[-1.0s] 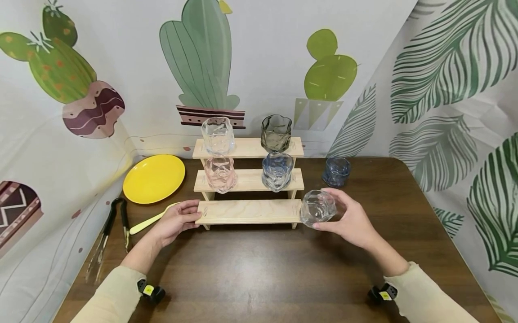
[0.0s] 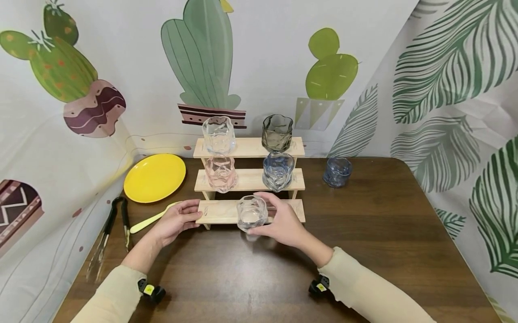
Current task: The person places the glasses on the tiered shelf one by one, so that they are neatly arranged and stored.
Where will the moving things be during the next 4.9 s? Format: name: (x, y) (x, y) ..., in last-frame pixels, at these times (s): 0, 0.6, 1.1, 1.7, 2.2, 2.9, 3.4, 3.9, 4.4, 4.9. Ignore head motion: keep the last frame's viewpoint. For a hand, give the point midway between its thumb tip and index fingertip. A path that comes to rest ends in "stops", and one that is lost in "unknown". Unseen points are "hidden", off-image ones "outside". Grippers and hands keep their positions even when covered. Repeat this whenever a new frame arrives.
clear textured glass: (252, 214) (231, 210) stops
right hand: (251, 214) (231, 209) (228, 207) (241, 212) (285, 216) (341, 175) (341, 169) (340, 170) (340, 171) (343, 174)

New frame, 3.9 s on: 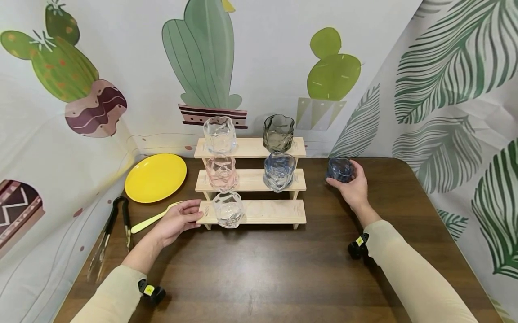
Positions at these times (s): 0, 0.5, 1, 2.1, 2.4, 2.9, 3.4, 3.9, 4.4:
blue textured glass: (340, 172) (341, 173) (343, 177) (315, 199) (305, 204) (296, 208) (285, 208) stops
right hand: (341, 170) (341, 171) (344, 175) (315, 199) (305, 204) (295, 209) (284, 209) stops

